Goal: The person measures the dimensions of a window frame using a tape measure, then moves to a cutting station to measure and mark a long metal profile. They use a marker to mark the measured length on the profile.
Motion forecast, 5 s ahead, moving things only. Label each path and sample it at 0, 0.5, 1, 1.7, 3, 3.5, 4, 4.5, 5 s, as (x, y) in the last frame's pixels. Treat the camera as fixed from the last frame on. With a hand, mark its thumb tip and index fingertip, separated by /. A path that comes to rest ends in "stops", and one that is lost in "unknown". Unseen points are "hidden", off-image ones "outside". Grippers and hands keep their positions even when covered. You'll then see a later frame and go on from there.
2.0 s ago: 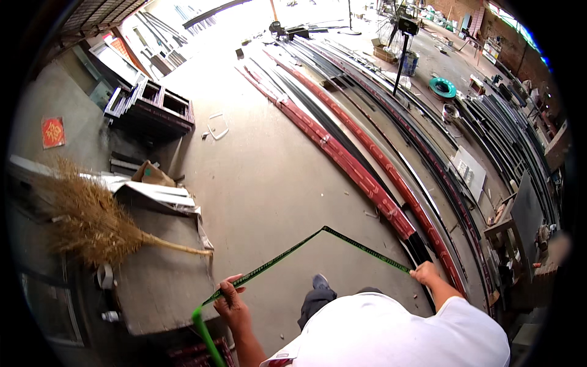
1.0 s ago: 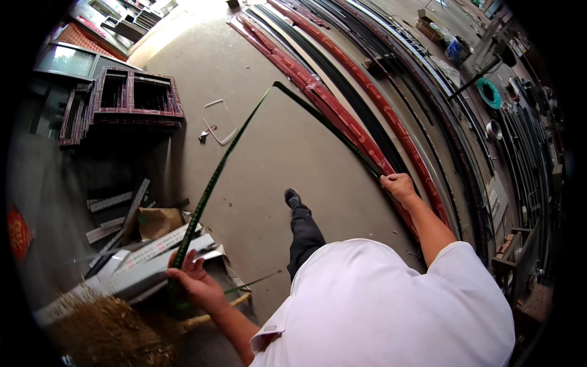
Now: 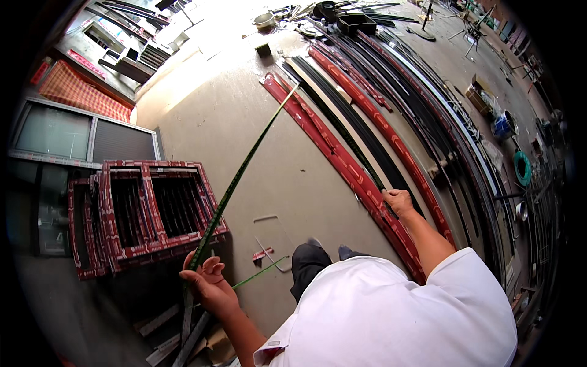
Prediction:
green tape measure: (299, 84) (265, 42) (231, 14) (225, 1) outside outside outside (282, 4) (276, 18)
left hand: (180, 275)/(192, 252) (148, 105)/(160, 104) (144, 55)/(152, 56) (157, 19)/(161, 19) outside outside outside/(253, 2) (253, 2)/(251, 3) (267, 7)/(264, 9)
right hand: (382, 192)/(383, 199) (334, 132)/(336, 140) (281, 60)/(285, 66) (255, 33)/(259, 37) outside/(266, 1) outside outside (296, 7)/(297, 9) (294, 20)/(296, 21)

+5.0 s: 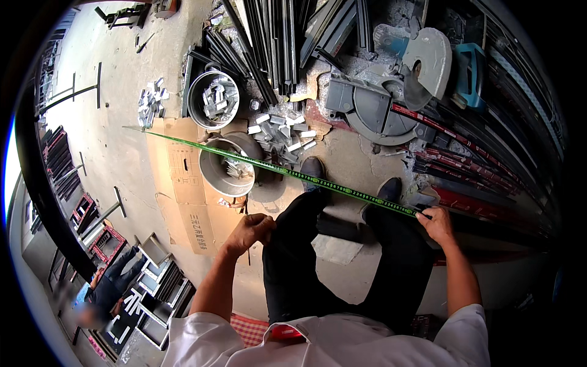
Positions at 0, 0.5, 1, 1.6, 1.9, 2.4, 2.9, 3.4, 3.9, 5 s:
green tape measure: (298, 175) (297, 132) (292, 116) (291, 112) (295, 113) (297, 105) (293, 109) (282, 100) (283, 105) (291, 123)
aluminum pot with brown handles: (229, 165) (229, 165) (227, 169) (217, 185) stops
metal pot full of aluminum brackets: (214, 99) (214, 99) (214, 99) (214, 99) (212, 98) (226, 115) (227, 118) (239, 116) (227, 170) (216, 184)
left hand: (271, 219)/(273, 227) (263, 144)/(261, 145) (247, 155)/(242, 144) (236, 123)/(239, 123) (226, 112)/(229, 110) (236, 131)/(238, 132) (240, 134)/(241, 133) (246, 137)/(249, 137) (237, 193)/(240, 194) (229, 200)/(230, 201)
right hand: (419, 214)/(423, 213) (409, 158)/(413, 158) (406, 145)/(411, 143) (407, 148)/(413, 147) (406, 149)/(412, 148) (406, 145)/(414, 143) (406, 146)/(413, 146) (409, 146)/(416, 146) (407, 144)/(416, 143) (405, 158)/(414, 159)

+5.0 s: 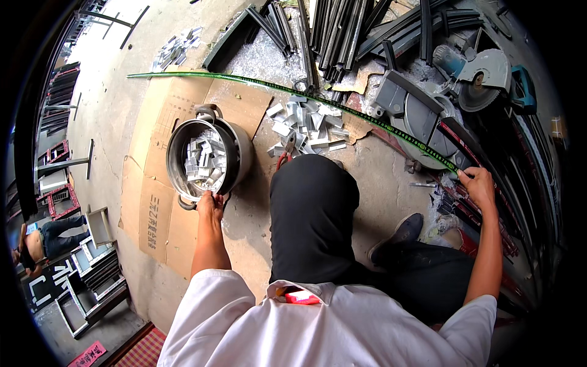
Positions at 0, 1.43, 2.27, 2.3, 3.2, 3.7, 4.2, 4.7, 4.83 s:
green tape measure: (335, 105) (435, 191) (413, 164) (413, 162) (398, 147) (392, 147) (367, 117) stops
metal pot full of aluminum brackets: (202, 161) (248, 124) stops
long black profile with red label film: (465, 151) (465, 151) (465, 151) (465, 151) (465, 151) (465, 151) (494, 169) stops
left hand: (208, 189)/(209, 190) (323, 99)/(315, 94) (339, 139)/(332, 133) (340, 142)/(332, 137) (341, 146)/(332, 144) (345, 145)/(335, 143) (350, 136)/(341, 136) (378, 123)/(373, 131) (395, 125)/(391, 137)
right hand: (460, 172)/(465, 177) (440, 196)/(445, 203) (415, 199)/(418, 203) (415, 198)/(418, 202) (404, 193)/(409, 190) (461, 170)/(458, 175) (476, 162)/(472, 167) (482, 171)/(479, 176) (481, 171)/(477, 176)

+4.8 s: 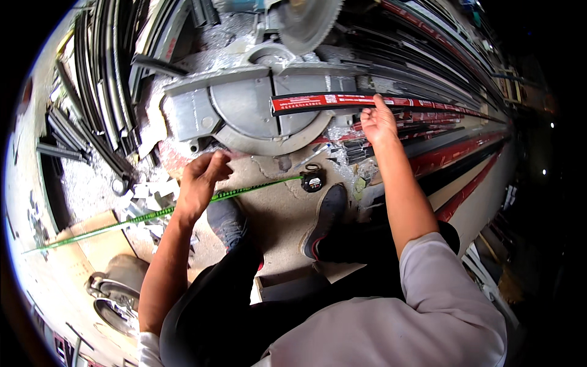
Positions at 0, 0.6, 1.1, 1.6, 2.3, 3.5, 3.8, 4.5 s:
long black profile with red label film: (390, 102) (346, 129) (345, 132) (343, 132) (340, 134) (342, 135) (331, 134) (283, 128)
left hand: (219, 154)/(228, 163) (232, 145)/(258, 154) (235, 151)/(258, 158) (235, 152)/(260, 158) (238, 154)/(259, 157) (252, 152)/(261, 165) (238, 150)/(247, 162) (128, 168)/(137, 173)
right hand: (375, 92)/(373, 99) (365, 118)/(362, 125) (357, 114)/(352, 127) (355, 115)/(355, 123) (354, 116)/(353, 122) (351, 116)/(352, 124) (347, 117)/(344, 125) (389, 109)/(380, 109)

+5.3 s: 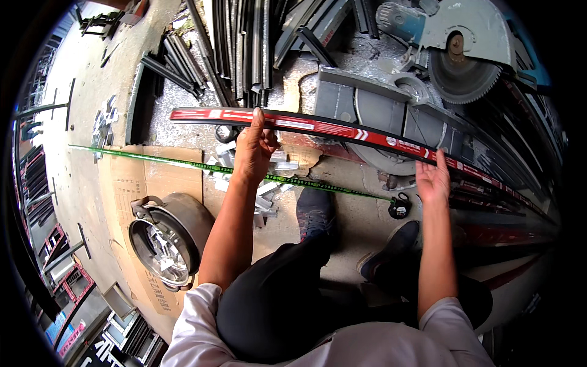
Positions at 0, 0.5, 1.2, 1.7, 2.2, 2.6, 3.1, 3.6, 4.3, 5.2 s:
long black profile with red label film: (376, 139) (393, 145) (396, 151) (416, 153) (430, 157) (425, 160) (420, 153) (415, 154) (418, 152) (317, 107)
left hand: (255, 111)/(261, 129) (292, 114)/(295, 127) (187, 118)/(194, 119) (200, 113)/(213, 116) (284, 115)/(292, 120) (203, 115)/(216, 107) (185, 119)/(196, 114) (242, 114)/(252, 110) (225, 114)/(238, 113) (232, 88)/(236, 100)
right hand: (440, 150)/(434, 148) (368, 127)/(359, 128) (474, 165)/(466, 164) (444, 150)/(437, 149) (376, 129)/(353, 136) (470, 159)/(457, 153) (476, 164)/(469, 165) (436, 149)/(422, 154) (476, 163)/(470, 164) (449, 137)/(442, 134)

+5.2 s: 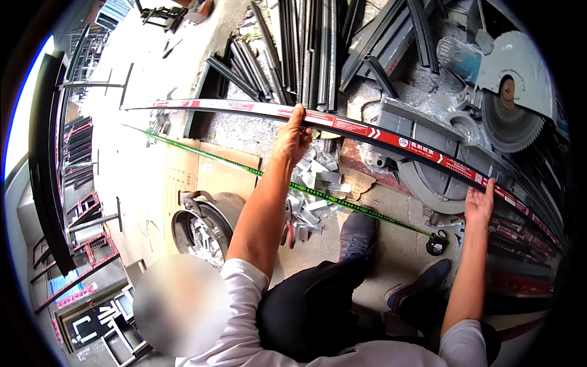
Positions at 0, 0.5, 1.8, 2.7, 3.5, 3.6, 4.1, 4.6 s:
green tape measure: (307, 191) (307, 191) (328, 200) (324, 205) (295, 177) (290, 176) (296, 156) (297, 137)
long black profile with red label film: (376, 135) (362, 129) (401, 144) (377, 135) (328, 125) stops
left hand: (298, 105)/(301, 117) (300, 106)/(303, 120) (294, 109)/(298, 119) (299, 113)/(302, 121) (239, 147)/(225, 153) (232, 152)/(227, 160) (232, 140)/(241, 135) (245, 122)/(254, 120)
right hand: (492, 178)/(486, 174) (486, 170)/(480, 169) (420, 247)/(434, 230) (429, 261)/(430, 242) (456, 236)/(455, 232) (461, 232)/(460, 228) (473, 213)/(474, 211) (479, 208)/(479, 208)

